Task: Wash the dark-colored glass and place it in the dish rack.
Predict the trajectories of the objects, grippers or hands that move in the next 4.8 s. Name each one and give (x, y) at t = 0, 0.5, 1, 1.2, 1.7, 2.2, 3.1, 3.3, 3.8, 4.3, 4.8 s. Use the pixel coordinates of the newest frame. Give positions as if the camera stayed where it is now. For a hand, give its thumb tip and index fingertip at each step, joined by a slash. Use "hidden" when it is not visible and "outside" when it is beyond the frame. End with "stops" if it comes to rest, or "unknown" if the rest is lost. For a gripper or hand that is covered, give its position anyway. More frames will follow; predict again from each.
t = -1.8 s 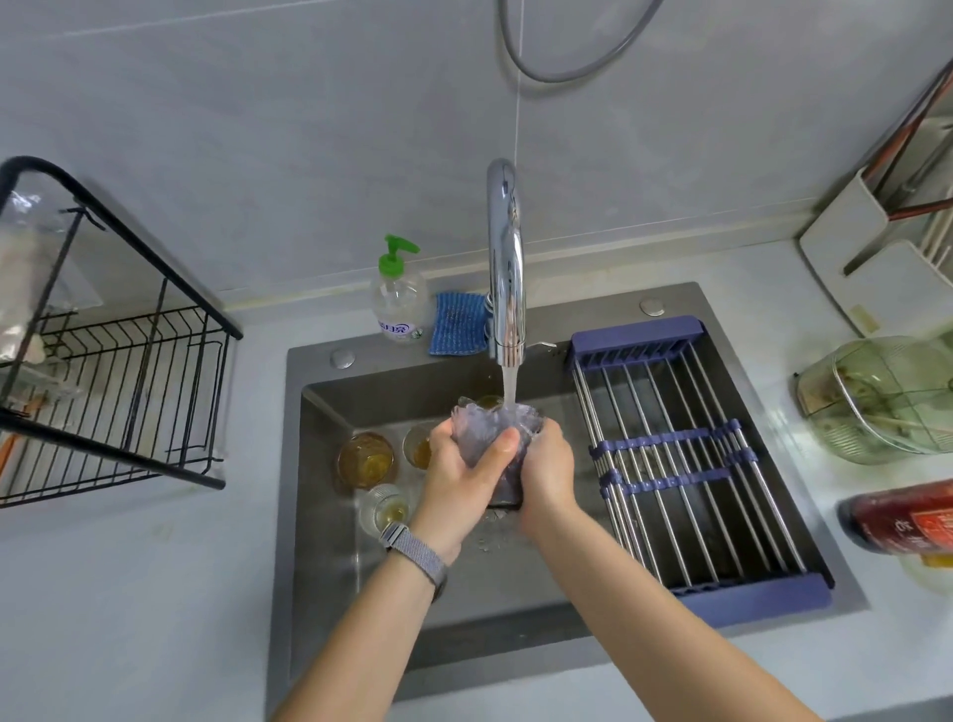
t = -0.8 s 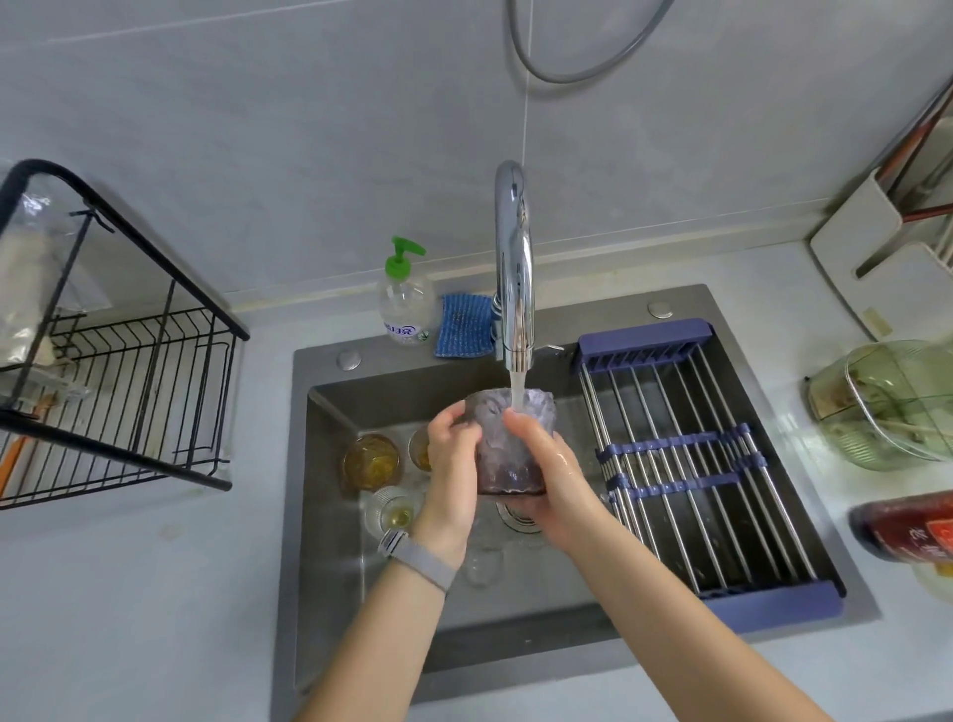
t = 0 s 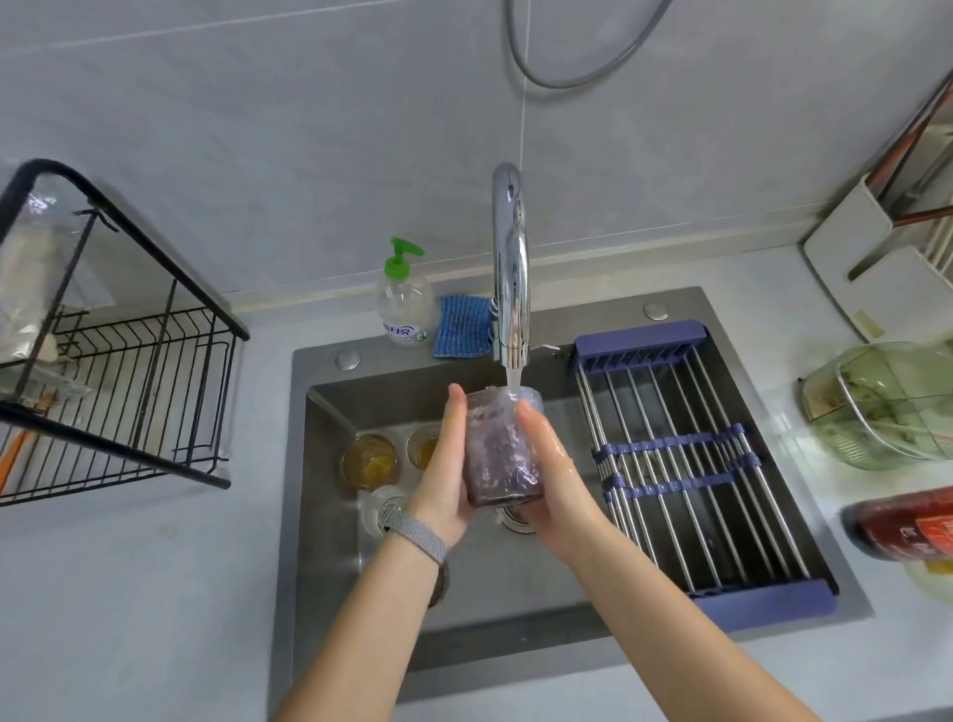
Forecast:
dark purple textured glass: (502, 447) (497, 440) (506, 451) (504, 450) (507, 436) (519, 437) (513, 455) (511, 447) (501, 432) (480, 434) (518, 444)
left hand: (467, 390)/(512, 410) (522, 408)/(501, 409) (529, 423)/(504, 413) (525, 420)/(508, 410) (476, 401)/(463, 394) (474, 394)/(479, 378) (462, 395)/(520, 418) (461, 388)/(513, 408) (541, 419)/(531, 411) (517, 411)/(507, 414) (491, 396)/(517, 408)
right hand: (506, 408)/(482, 416) (537, 413)/(499, 424) (544, 418)/(511, 426) (539, 413)/(506, 425) (484, 412)/(497, 411) (512, 402)/(499, 403) (513, 413)/(503, 415) (520, 391)/(517, 409) (549, 384)/(507, 401) (510, 385)/(495, 406) (528, 395)/(501, 425)

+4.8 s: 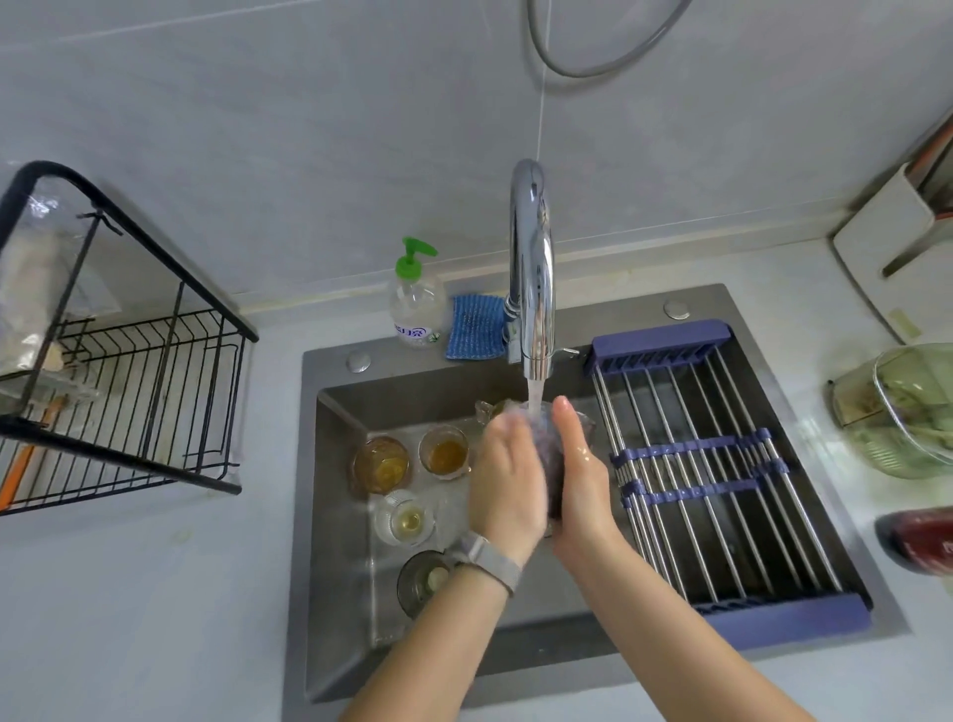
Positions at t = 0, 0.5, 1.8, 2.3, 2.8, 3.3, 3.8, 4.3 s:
dark purple textured glass: (538, 454) (534, 463) (521, 445) (496, 435) (536, 446) (506, 451) (490, 445) (489, 454)
left hand: (510, 405)/(536, 415) (485, 404)/(526, 423) (535, 405)/(519, 425) (528, 415)/(501, 407) (517, 419)/(542, 416) (474, 421)/(514, 415) (460, 428)/(512, 435) (456, 417)/(496, 436)
right hand: (549, 404)/(520, 433) (544, 412)/(516, 433) (564, 410)/(519, 421) (486, 407)/(497, 418) (544, 411)/(514, 422) (491, 451)/(523, 377) (477, 486)/(496, 478) (462, 490)/(489, 498)

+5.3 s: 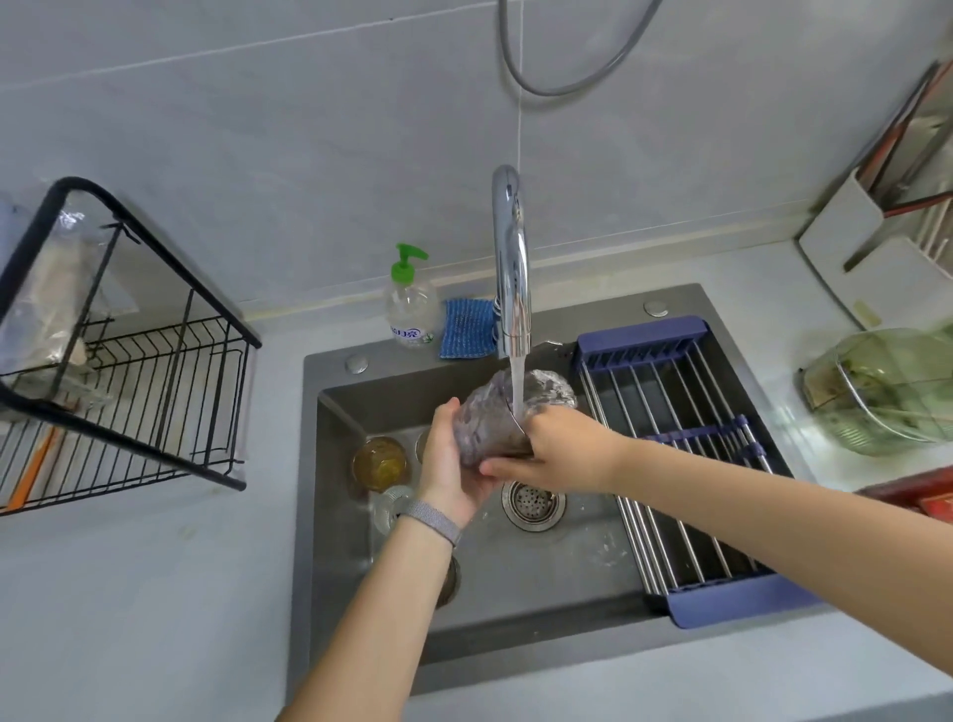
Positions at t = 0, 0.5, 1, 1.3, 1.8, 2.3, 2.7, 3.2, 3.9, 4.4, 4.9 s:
dark purple textured glass: (496, 424) (500, 435) (490, 425) (496, 430) (502, 429) (486, 439) (509, 452) (508, 450) (471, 460) (526, 460) (563, 518)
left hand: (463, 399)/(505, 408) (473, 404)/(508, 417) (466, 400)/(507, 412) (478, 403)/(490, 398) (479, 386)/(502, 398) (472, 412)/(504, 431) (491, 411)/(512, 420) (520, 463)/(497, 432) (466, 451)/(472, 447) (484, 454)/(495, 449) (415, 491)/(430, 486)
right hand: (481, 464)/(513, 456) (488, 477)/(493, 460) (461, 459)/(493, 458) (472, 407)/(473, 430) (539, 530)/(508, 451) (500, 461)/(528, 454) (509, 426)/(506, 431) (531, 451)/(517, 463) (552, 384)/(542, 348) (514, 447)/(504, 436) (516, 504)/(547, 518)

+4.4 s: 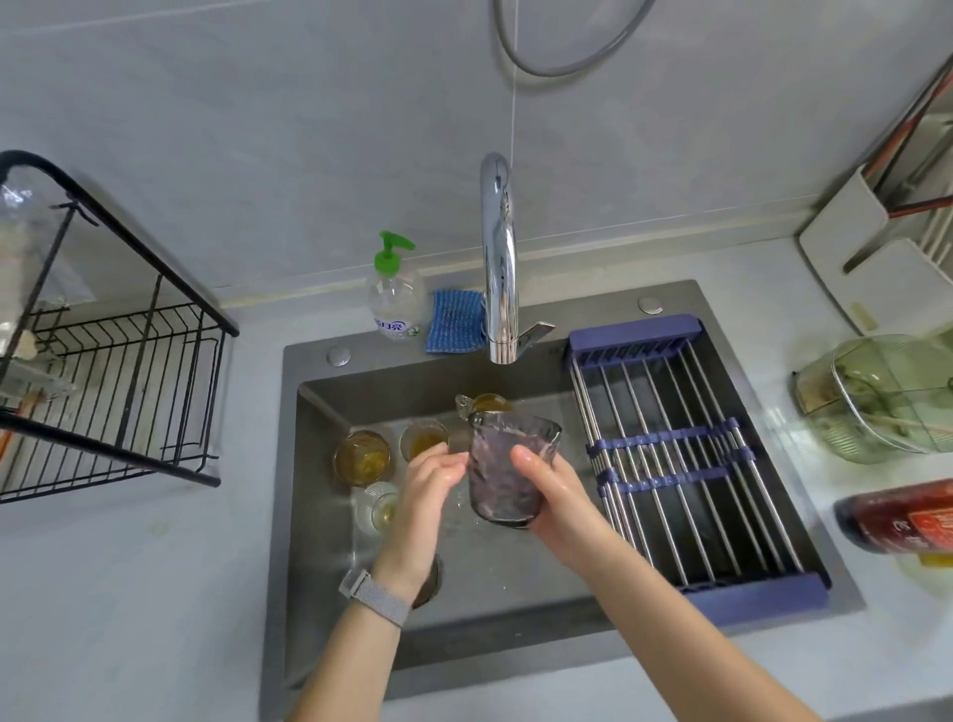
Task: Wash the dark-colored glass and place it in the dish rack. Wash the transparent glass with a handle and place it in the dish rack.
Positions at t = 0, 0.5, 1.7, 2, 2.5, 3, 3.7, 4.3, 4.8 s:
dark purple textured glass: (511, 467) (549, 525) (470, 633) (452, 571) (232, 602) outside (52, 370) (73, 360) (86, 355)
left hand: (467, 460)/(479, 455) (395, 496)/(411, 492) (490, 669)/(480, 535) (459, 568)/(424, 518) (92, 661)/(118, 633) outside outside outside outside
right hand: (498, 457)/(490, 439) (499, 513)/(531, 524) (462, 543)/(406, 583) (462, 554)/(440, 550) (206, 569)/(211, 628) outside (5, 404)/(51, 399) (30, 394)/(86, 376) (40, 465)/(64, 424)

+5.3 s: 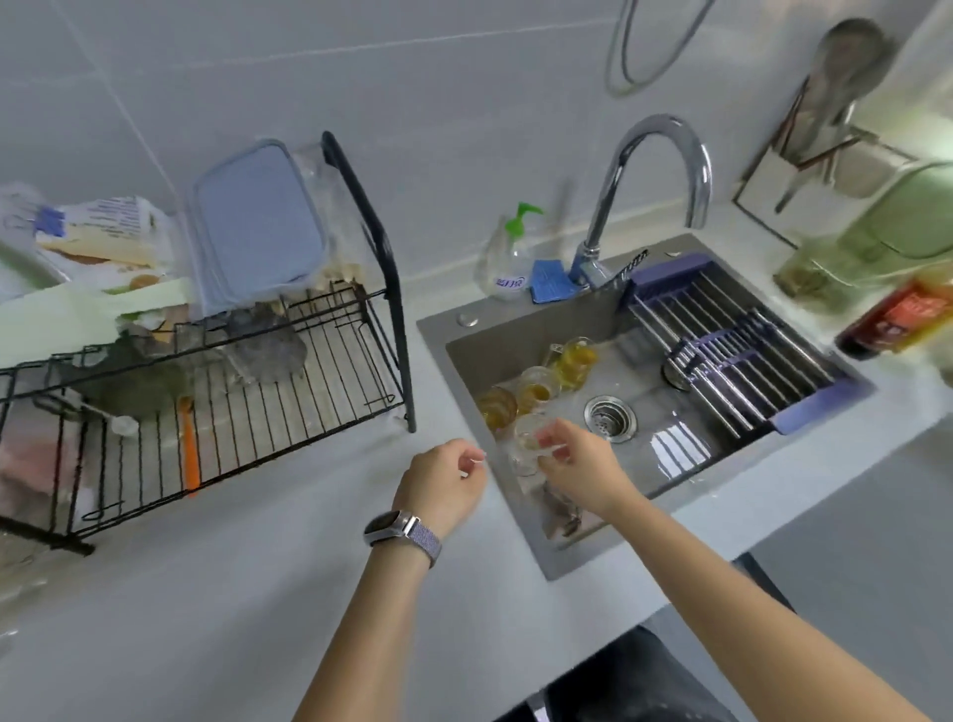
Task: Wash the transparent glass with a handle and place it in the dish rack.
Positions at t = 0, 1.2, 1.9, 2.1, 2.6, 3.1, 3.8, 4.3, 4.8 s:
transparent glass mug with handle: (575, 362) (575, 362) (591, 362) (614, 373) (665, 387) (659, 403) (662, 338) (649, 320) (659, 316)
chrome faucet lever: (630, 266) (630, 266) (630, 266) (630, 266) (630, 266) (630, 266) (645, 253) (649, 264) (662, 253)
left hand: (477, 461)/(484, 454) (605, 361)/(597, 354) (588, 405)/(588, 390) (601, 397)/(603, 381) (630, 380)/(620, 395) (644, 386)/(642, 405) (654, 347)/(639, 365) (649, 322)/(635, 342) (665, 302)/(637, 326)
right hand: (541, 461)/(536, 442) (596, 386)/(605, 350) (585, 377)/(587, 358) (609, 384)/(607, 361) (665, 363)/(636, 385) (644, 369)/(637, 406) (647, 257)/(645, 228) (646, 266)/(633, 268) (676, 308)/(664, 325)

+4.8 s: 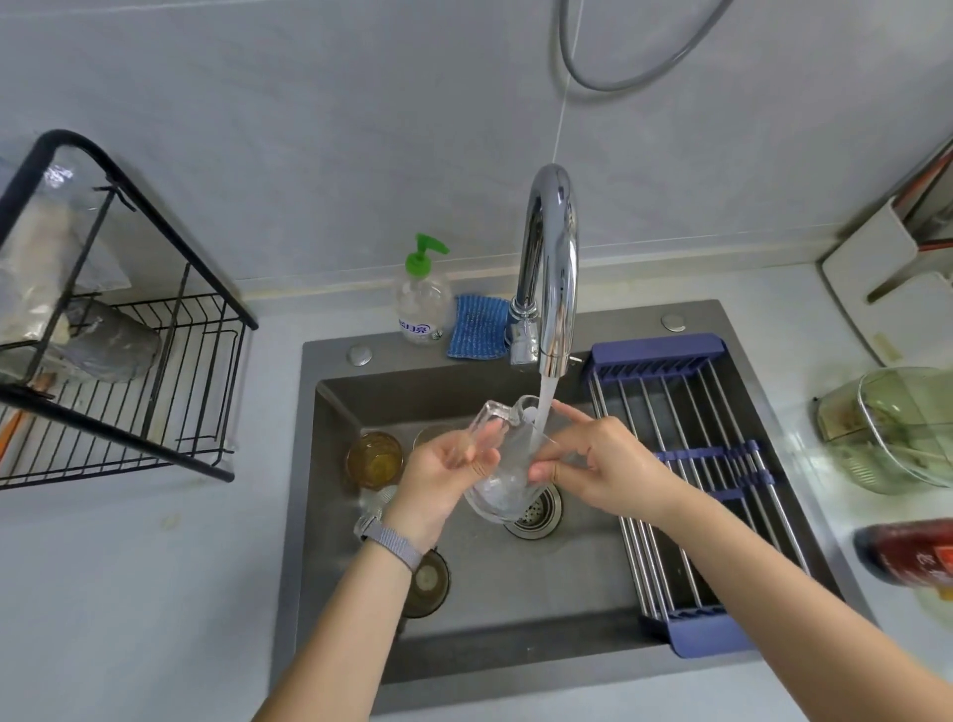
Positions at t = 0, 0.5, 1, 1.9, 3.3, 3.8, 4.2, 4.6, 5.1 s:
transparent glass mug with handle: (508, 463) (509, 454) (520, 461) (507, 456) (493, 475) (490, 485) (510, 448) (512, 462) (508, 467)
left hand: (513, 452)/(487, 460) (491, 413)/(501, 423) (512, 419)/(510, 431) (494, 410)/(501, 428) (470, 435)/(485, 450) (499, 454)/(510, 475) (488, 410)/(517, 430) (493, 422)/(507, 440) (491, 425)/(504, 442)
right hand: (524, 466)/(523, 472) (526, 519)/(481, 469) (576, 483)/(497, 475) (528, 527)/(459, 473) (535, 463)/(511, 466) (505, 505)/(520, 494) (512, 474)/(525, 485) (552, 517)/(551, 479) (532, 513)/(520, 491)

